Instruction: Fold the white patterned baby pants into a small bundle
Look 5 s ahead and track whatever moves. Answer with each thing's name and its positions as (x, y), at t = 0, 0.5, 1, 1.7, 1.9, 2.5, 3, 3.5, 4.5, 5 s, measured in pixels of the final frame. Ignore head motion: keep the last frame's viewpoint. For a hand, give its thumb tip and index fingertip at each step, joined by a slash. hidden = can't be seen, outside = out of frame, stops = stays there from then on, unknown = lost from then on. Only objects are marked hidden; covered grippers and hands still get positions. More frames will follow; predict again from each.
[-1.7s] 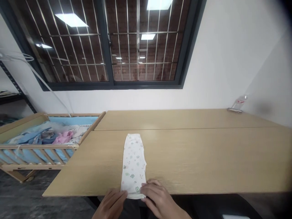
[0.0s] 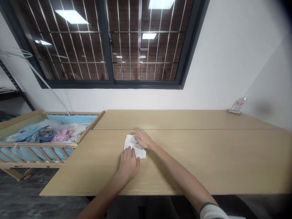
left hand: (137, 155)/(134, 147) (141, 168)/(138, 160) (141, 167)/(135, 157) (141, 167)/(136, 156) (141, 167)/(135, 156) (125, 159)/(128, 158) (125, 160)/(127, 162) (127, 141)/(128, 143) (140, 148)/(135, 138) (135, 147)/(130, 139)
right hand: (134, 135)/(133, 129) (126, 166)/(118, 158) (127, 152)/(122, 146) (128, 142)/(126, 133) (129, 140)/(127, 131) (143, 158)/(140, 154) (145, 159)/(144, 160) (144, 138)/(143, 142) (135, 145)/(133, 137) (139, 144)/(138, 137)

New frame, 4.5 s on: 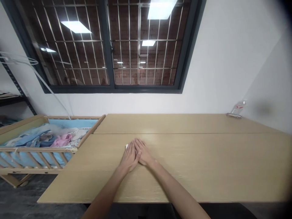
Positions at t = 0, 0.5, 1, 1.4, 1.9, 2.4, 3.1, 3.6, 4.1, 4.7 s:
white patterned baby pants: (135, 150) (135, 149) (135, 150) (135, 149) (136, 148) (137, 150) (138, 155) stops
left hand: (140, 153)/(134, 142) (135, 152)/(129, 143) (137, 158)/(134, 146) (130, 157)/(132, 146) (129, 151)/(133, 147) (131, 152)/(128, 147) (144, 170)/(139, 157) (147, 174)/(141, 165) (147, 173)/(141, 161) (136, 166)/(132, 159)
right hand: (134, 150)/(133, 142) (138, 149)/(138, 141) (139, 151)/(139, 143) (142, 155)/(138, 145) (143, 152)/(138, 146) (141, 141)/(143, 135) (136, 149)/(133, 141) (134, 165)/(127, 156) (135, 149)/(132, 143) unknown

